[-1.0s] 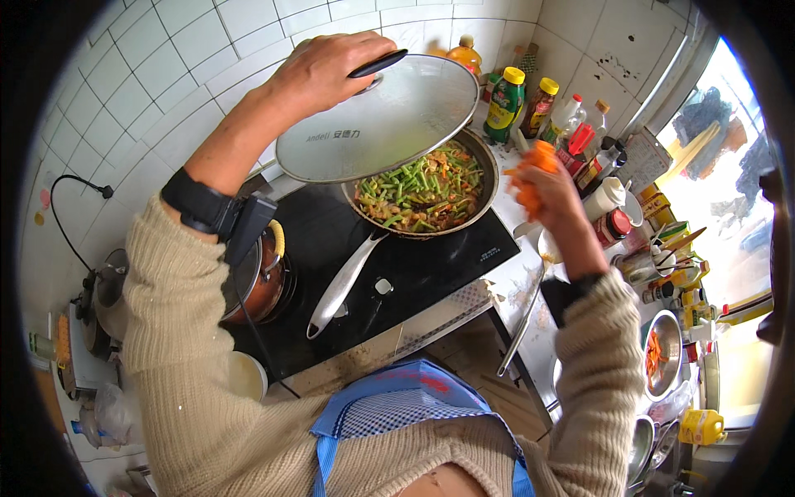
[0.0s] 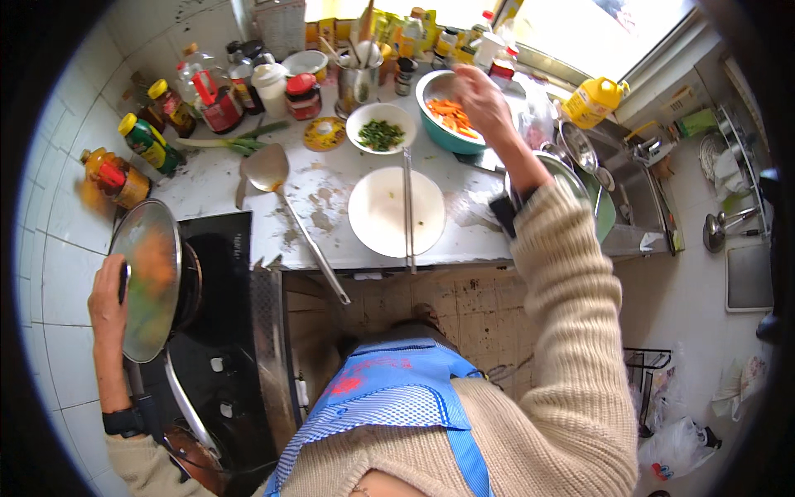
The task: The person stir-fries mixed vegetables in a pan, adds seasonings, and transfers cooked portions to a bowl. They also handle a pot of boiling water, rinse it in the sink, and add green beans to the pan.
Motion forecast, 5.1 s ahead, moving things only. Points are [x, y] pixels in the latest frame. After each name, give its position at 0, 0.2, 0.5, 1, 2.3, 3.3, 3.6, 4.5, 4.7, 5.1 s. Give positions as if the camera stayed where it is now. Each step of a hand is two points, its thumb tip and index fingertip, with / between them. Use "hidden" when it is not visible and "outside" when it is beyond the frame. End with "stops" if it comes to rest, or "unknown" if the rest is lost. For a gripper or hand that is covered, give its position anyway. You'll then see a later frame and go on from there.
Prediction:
large steel mixing bowl: [556, 193] [556, 193] [556, 193] [560, 210] [557, 205] [556, 84] [538, 100] [537, 91] [544, 91] [553, 87]
steel bowl with teal outside, holding carrots: [456, 112] [456, 112] [456, 112] [456, 112] [456, 112] [479, 140] [478, 151] [483, 143] stops
pile of cut green beans: hidden [527, 222] [527, 222] [527, 225] [524, 210] [534, 93] [504, 114] [471, 140] stops
left hand: [124, 278]/[120, 246] [104, 304]/[98, 257] [439, 258]/[439, 222] [504, 217]/[490, 202] [509, 195]/[500, 183] [473, 166]/[449, 161] [474, 173]/[448, 167] [524, 129]/[516, 107] [511, 154]/[514, 137] [528, 140]/[532, 135]
right hand: [460, 82]/[455, 79] [510, 67]/[500, 67] [553, 87]/[547, 75] [581, 203]/[589, 198] [587, 203]/[589, 209] [583, 95]/[589, 103] [568, 120]/[577, 127] [582, 120]/[592, 133] [590, 119]/[598, 130] [606, 119]/[614, 132]

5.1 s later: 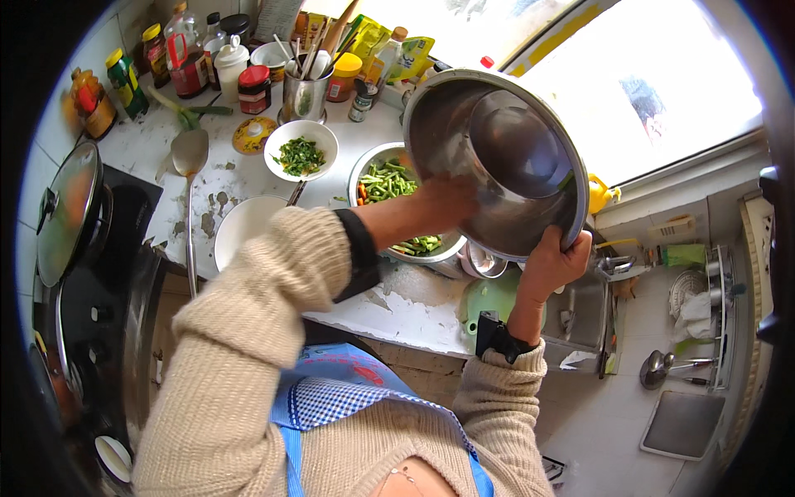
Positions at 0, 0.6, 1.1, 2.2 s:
large steel mixing bowl: [494, 164] [568, 245] [594, 327] [590, 311]
left hand: [460, 216]/[468, 212] [451, 233]/[453, 229] [565, 346]/[570, 345] [439, 215]/[434, 191]
right hand: [560, 226]/[563, 246] [589, 308]/[598, 311] [601, 362]/[607, 360] [611, 316]/[613, 317]

